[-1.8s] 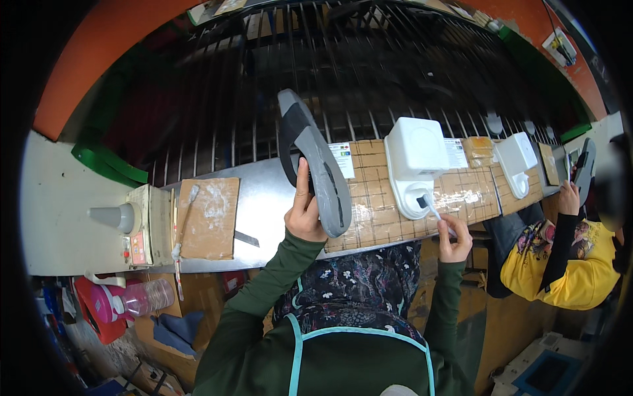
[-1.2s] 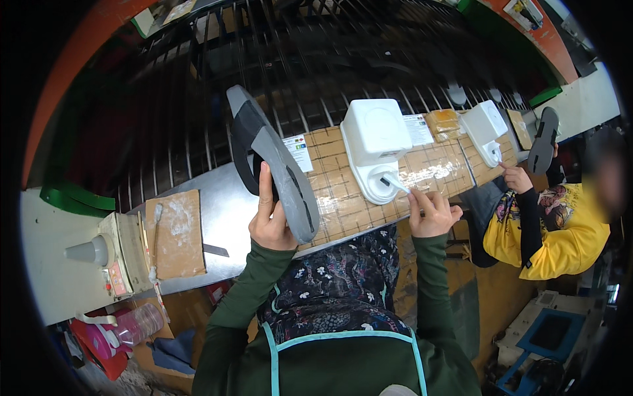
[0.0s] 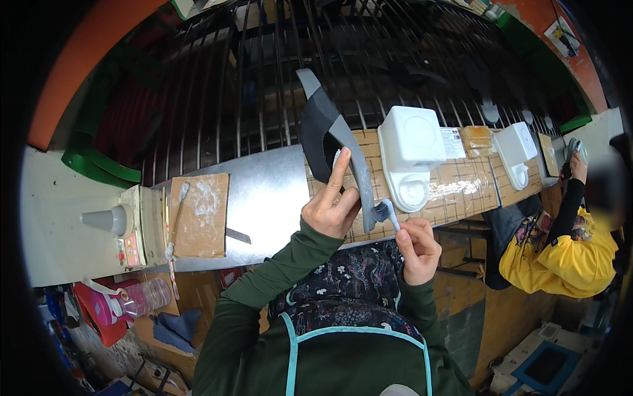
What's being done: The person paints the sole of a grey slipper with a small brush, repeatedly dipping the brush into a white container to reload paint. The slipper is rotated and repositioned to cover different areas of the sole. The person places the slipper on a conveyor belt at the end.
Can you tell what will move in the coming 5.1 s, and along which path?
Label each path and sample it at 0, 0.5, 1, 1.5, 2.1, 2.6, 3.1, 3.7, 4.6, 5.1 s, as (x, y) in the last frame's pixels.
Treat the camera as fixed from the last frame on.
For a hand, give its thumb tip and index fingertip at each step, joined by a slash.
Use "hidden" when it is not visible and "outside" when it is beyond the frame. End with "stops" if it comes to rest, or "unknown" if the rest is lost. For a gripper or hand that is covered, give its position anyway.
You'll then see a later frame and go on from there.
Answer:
grey slipper with black strap: (334, 147) (337, 143) (342, 138) (344, 137) (346, 141) (346, 135) (346, 137) (367, 147) (378, 176) (379, 202)
small white brush: (392, 215) (396, 200) (399, 199) (402, 199) (405, 192) (415, 174) (411, 175) (414, 166) (429, 141) (428, 158)
left hand: (353, 195)/(346, 198) (348, 194)/(344, 200) (348, 189)/(345, 195) (348, 193)/(348, 188) (358, 194)/(356, 172) (362, 190)/(356, 161) (362, 190)/(353, 160) (374, 197)/(346, 167) (398, 215)/(353, 171) (399, 218)/(369, 186)
right hand: (396, 233)/(397, 223) (407, 218)/(414, 205) (411, 214)/(419, 201) (416, 215)/(423, 202) (416, 210)/(426, 197) (424, 196)/(435, 182) (424, 196)/(433, 183) (426, 186)/(438, 174) (443, 162)/(453, 144) (441, 171)/(451, 154)

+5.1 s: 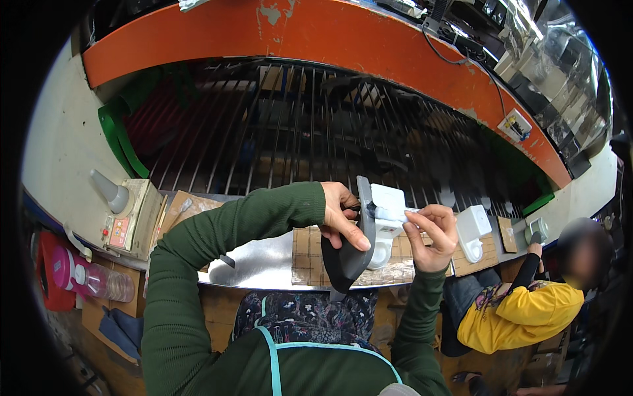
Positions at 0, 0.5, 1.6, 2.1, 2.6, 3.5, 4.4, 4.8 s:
grey slipper with black strap: (354, 238) (351, 245) (352, 270) (353, 271) (333, 257) (215, 121) (162, 128) (176, 145)
small white brush: (392, 215) (386, 223) (373, 220) (371, 249) (380, 270) (423, 278) (369, 273) (377, 273)
left hand: (368, 246)/(348, 229) (360, 245)/(338, 222) (292, 275)/(375, 246) (310, 273)/(375, 253) (266, 248)/(338, 218) (219, 144)/(212, 117) (174, 123)/(169, 124) (190, 130)/(188, 131)
right hand: (400, 226)/(408, 212) (399, 231)/(405, 218) (390, 232)/(396, 219) (393, 244)/(396, 230) (393, 269)/(396, 259) (415, 286)/(414, 274) (365, 278)/(363, 270) (373, 279)/(367, 273)

